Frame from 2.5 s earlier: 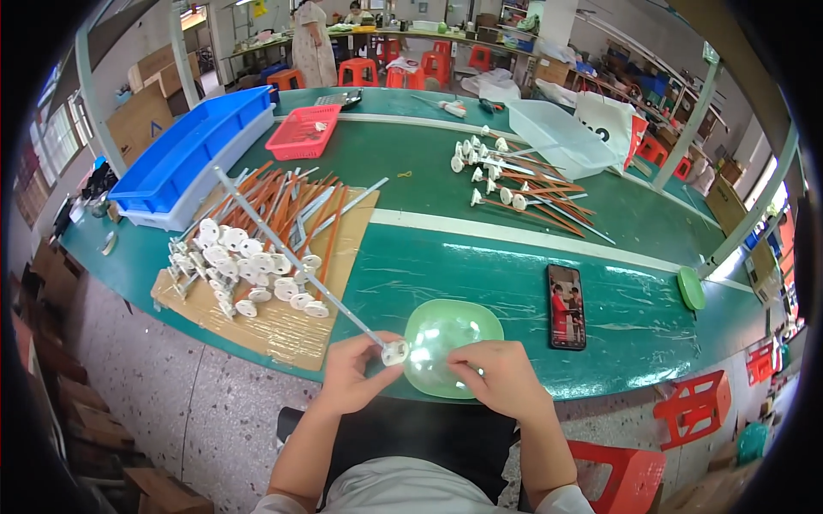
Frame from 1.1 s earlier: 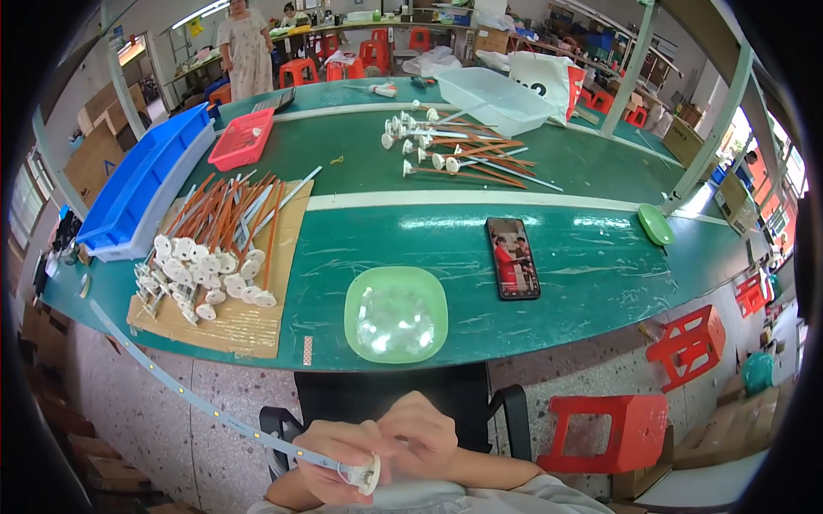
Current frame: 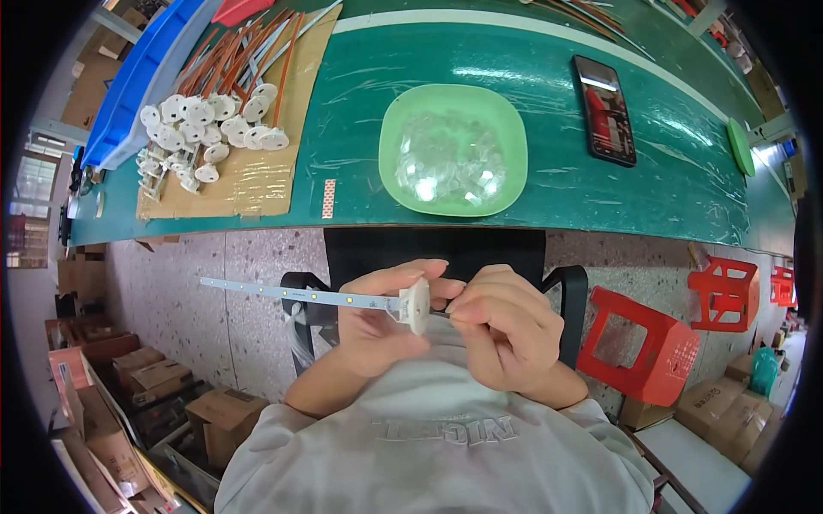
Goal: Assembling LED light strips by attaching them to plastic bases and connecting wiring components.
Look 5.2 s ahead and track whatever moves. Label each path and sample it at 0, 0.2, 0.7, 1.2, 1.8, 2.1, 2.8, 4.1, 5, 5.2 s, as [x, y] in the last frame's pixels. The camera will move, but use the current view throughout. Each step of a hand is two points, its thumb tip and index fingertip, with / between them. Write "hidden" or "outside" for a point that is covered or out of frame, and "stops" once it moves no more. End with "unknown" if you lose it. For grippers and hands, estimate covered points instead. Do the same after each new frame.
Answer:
LED strip with round white base: [315, 296] [315, 295] [294, 299] [264, 293] [264, 289] [210, 288] [221, 298] [119, 118] [159, 83] [147, 88]
left hand: [423, 357]/[408, 271] [428, 356]/[418, 274] [444, 328]/[449, 273] [428, 306]/[434, 253] [419, 286]/[426, 239] [361, 263]/[355, 218] [356, 240]/[348, 198] [188, 190]/[190, 169] [165, 93]/[154, 93] [171, 98]/[160, 97]
right hand: [451, 313]/[462, 307] [447, 312]/[457, 306] [456, 304]/[462, 303] [461, 305]/[466, 289] [566, 189]/[572, 181] [555, 153]/[557, 150] [556, 160]/[558, 160] [530, 165]/[536, 161] [524, 166]/[527, 162] [537, 163]/[540, 160]

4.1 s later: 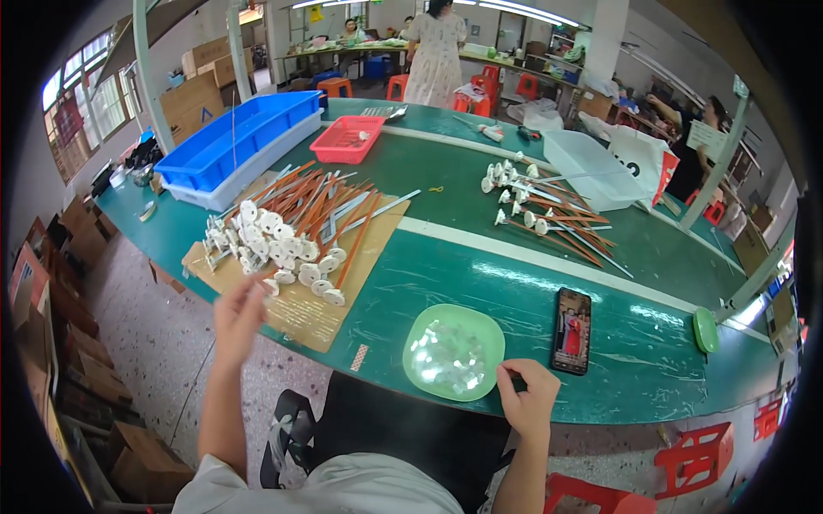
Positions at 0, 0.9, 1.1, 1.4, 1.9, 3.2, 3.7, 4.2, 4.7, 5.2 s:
LED strip with round white base: [237, 195] [267, 185] [263, 188] [254, 189] hidden hidden hidden hidden hidden hidden
LED strip with round white base: hidden hidden hidden hidden hidden hidden [570, 220] [542, 197] [490, 349] [484, 344]
left hand: [259, 289]/[264, 273] [267, 196]/[257, 187] [274, 209]/[266, 200] [325, 295]/[318, 289] [352, 311]/[350, 311] [354, 311]/[350, 311] [351, 305]/[350, 309] [352, 311]/[350, 311] [375, 437]/[431, 438] [425, 444]/[425, 422]
right hand: [505, 368]/[510, 366] [500, 369]/[504, 366] [510, 368]/[513, 365] [515, 360]/[514, 357] [543, 229]/[541, 212] [559, 246]/[559, 236] [566, 244]/[566, 242] [530, 225]/[530, 218] [452, 388]/[448, 391] [448, 405]/[444, 400]

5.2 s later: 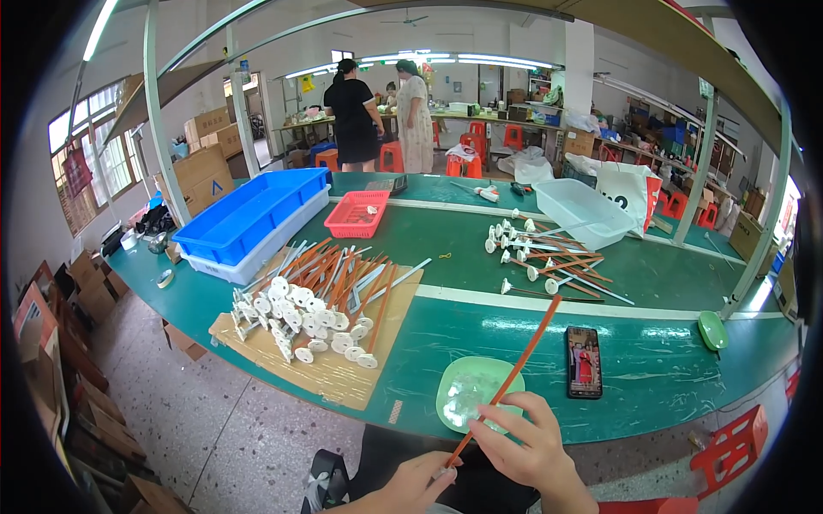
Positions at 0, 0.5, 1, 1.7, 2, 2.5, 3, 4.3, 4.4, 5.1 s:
LED strip with round white base: [507, 383] [442, 389] [428, 382] [422, 368] [374, 299] [402, 313] [406, 309] [400, 312] [377, 311] [395, 381]
left hand: [464, 478]/[462, 460] [433, 466]/[460, 462] [450, 495]/[468, 474] [441, 469]/[456, 448] [425, 390]/[429, 367] [437, 403]/[434, 383] [440, 404]/[438, 383] [434, 405]/[434, 386] [428, 405]/[428, 384] [470, 506]/[493, 461]
right hand: [482, 438]/[479, 432] [455, 484]/[462, 477] [465, 484]/[469, 479] [455, 463]/[461, 458] [475, 414]/[475, 395] [477, 414]/[475, 406] [487, 406]/[483, 401] [498, 410]/[497, 406] [505, 433]/[506, 429] [473, 468]/[477, 464]

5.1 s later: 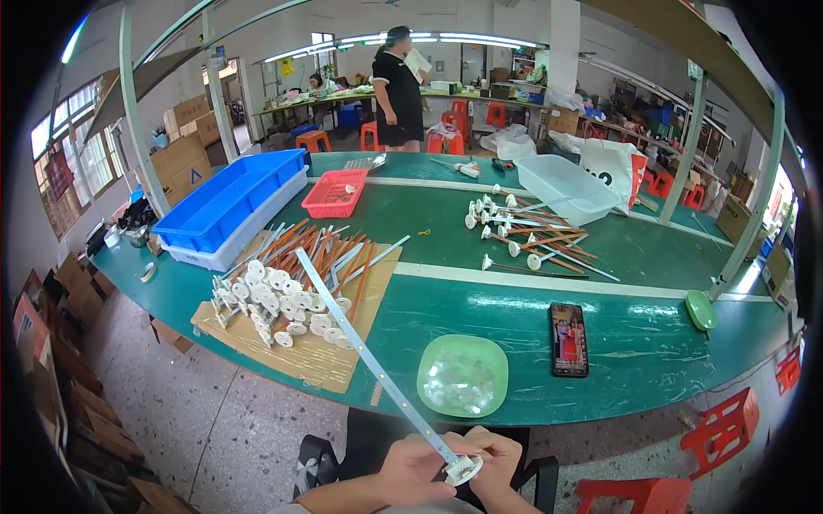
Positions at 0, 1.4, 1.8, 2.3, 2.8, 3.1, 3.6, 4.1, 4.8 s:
LED strip with round white base: [370, 362] [352, 396] [309, 442] [337, 427] [333, 410] [322, 412] [312, 454] [311, 439] [322, 433]
left hand: [453, 492]/[474, 444] [446, 490]/[457, 441] [453, 496]/[446, 445] [463, 485]/[466, 445] [422, 489]/[426, 449] [410, 502]/[417, 465] [414, 506]/[415, 469] [384, 506]/[381, 466] [378, 495]/[378, 454]
right hand: [456, 450]/[460, 446] [454, 457]/[463, 456] [467, 456]/[470, 456] [468, 467]/[473, 465] [436, 477]/[439, 467] [430, 490]/[431, 482] [428, 491]/[432, 485] [405, 497]/[410, 493] [403, 488]/[408, 480]

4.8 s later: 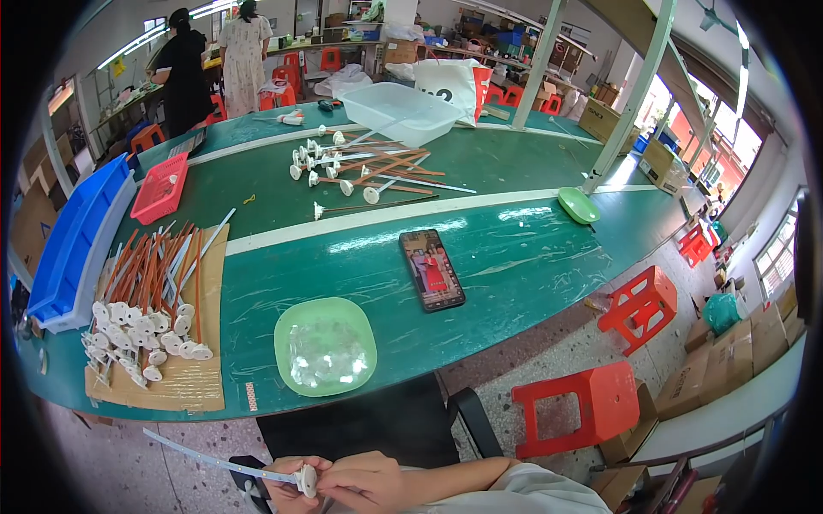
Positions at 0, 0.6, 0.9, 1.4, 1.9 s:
LED strip with round white base: [224, 464] [210, 484] [191, 474] [191, 463] [179, 452]
left hand: [313, 502]/[289, 459] [327, 509]/[296, 470] [274, 478]/[244, 443] [217, 436]/[210, 419] [202, 425]/[199, 410]
right hand: [325, 490]/[323, 481] [332, 491]/[324, 488] [291, 473]/[277, 462] [385, 354]/[383, 353] [407, 313]/[407, 312]

